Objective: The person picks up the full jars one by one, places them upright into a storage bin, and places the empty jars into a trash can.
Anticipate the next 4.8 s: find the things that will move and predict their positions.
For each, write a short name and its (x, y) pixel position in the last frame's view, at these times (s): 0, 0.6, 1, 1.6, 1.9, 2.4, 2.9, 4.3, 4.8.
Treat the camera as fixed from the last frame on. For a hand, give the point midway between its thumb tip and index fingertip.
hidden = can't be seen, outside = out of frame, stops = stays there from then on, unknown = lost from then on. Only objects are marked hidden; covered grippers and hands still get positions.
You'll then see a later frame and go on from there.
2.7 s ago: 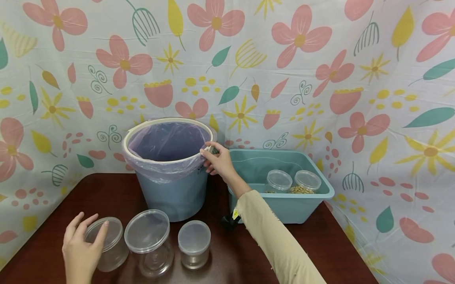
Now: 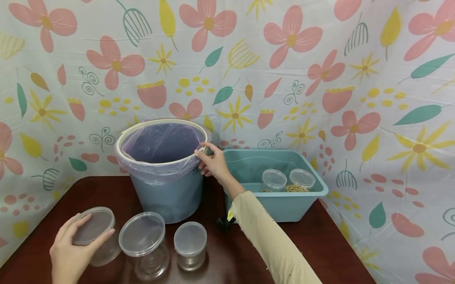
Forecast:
medium clear plastic jar with lid: (97, 235) (96, 227) (97, 227) (96, 222) (91, 217) (75, 196) (79, 168) (129, 133) (140, 145)
left hand: (108, 222) (107, 214) (108, 214) (106, 210) (98, 205) (77, 178) (80, 149) (133, 122) (148, 140)

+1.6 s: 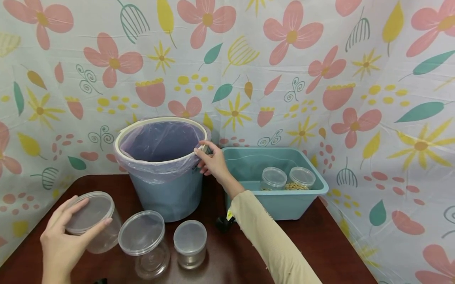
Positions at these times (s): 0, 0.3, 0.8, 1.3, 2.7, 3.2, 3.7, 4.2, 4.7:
medium clear plastic jar with lid: (95, 222) (89, 217) (73, 196) (77, 168) (127, 132) (138, 144) (140, 151) hidden hidden
left hand: (105, 210) (97, 205) (75, 177) (77, 148) (131, 121) (147, 139) (149, 145) stops

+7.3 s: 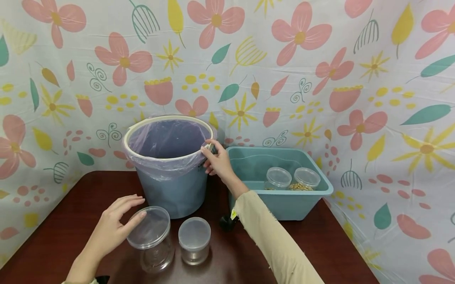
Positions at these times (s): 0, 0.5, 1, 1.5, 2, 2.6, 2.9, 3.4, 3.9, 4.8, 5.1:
large clear plastic jar with lid: (151, 239) (151, 239) (151, 239) (151, 239) (151, 239) (148, 234) (148, 229) (148, 220) (145, 207) (138, 183) (133, 172)
left hand: (153, 208) (157, 220) (160, 225) (161, 228) (159, 233) (159, 227) (158, 224) (158, 216) (154, 203) (146, 175) (140, 163)

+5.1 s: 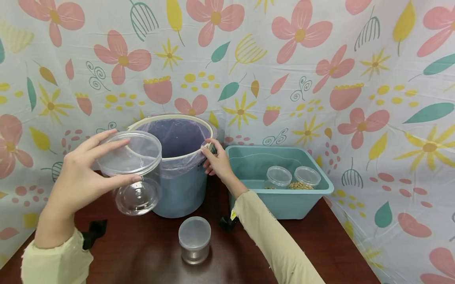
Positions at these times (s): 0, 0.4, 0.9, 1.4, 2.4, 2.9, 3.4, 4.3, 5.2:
large clear plastic jar with lid: (132, 171) (127, 158) (124, 135) (131, 117) (156, 130) (164, 140) (170, 156) hidden hidden
left hand: (139, 162) (133, 146) (128, 119) (134, 102) (162, 118) (170, 132) (173, 138) (167, 142) (163, 153)

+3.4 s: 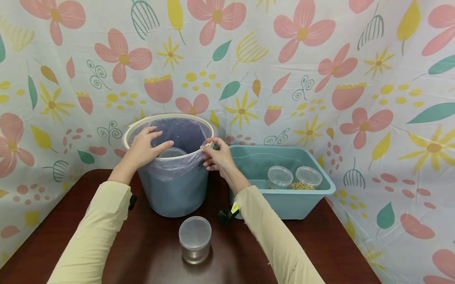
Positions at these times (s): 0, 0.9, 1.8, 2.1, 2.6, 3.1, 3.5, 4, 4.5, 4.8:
left hand: (174, 137) (167, 141) (164, 152) (165, 162) (172, 178) (176, 193) (181, 205) (189, 215) (196, 226) (200, 229)

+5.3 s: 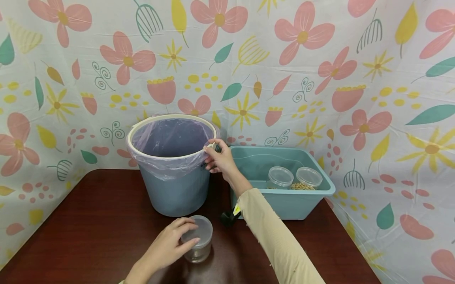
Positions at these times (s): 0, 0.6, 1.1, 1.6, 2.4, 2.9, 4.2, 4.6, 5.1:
small clear plastic jar with lid: (197, 239) (197, 239) (197, 239) (197, 238) (199, 237) (197, 228) (191, 211) (186, 203) (179, 188)
left hand: (207, 234) (208, 239) (209, 240) (211, 237) (214, 233) (211, 224) (201, 209) (197, 200) (191, 185)

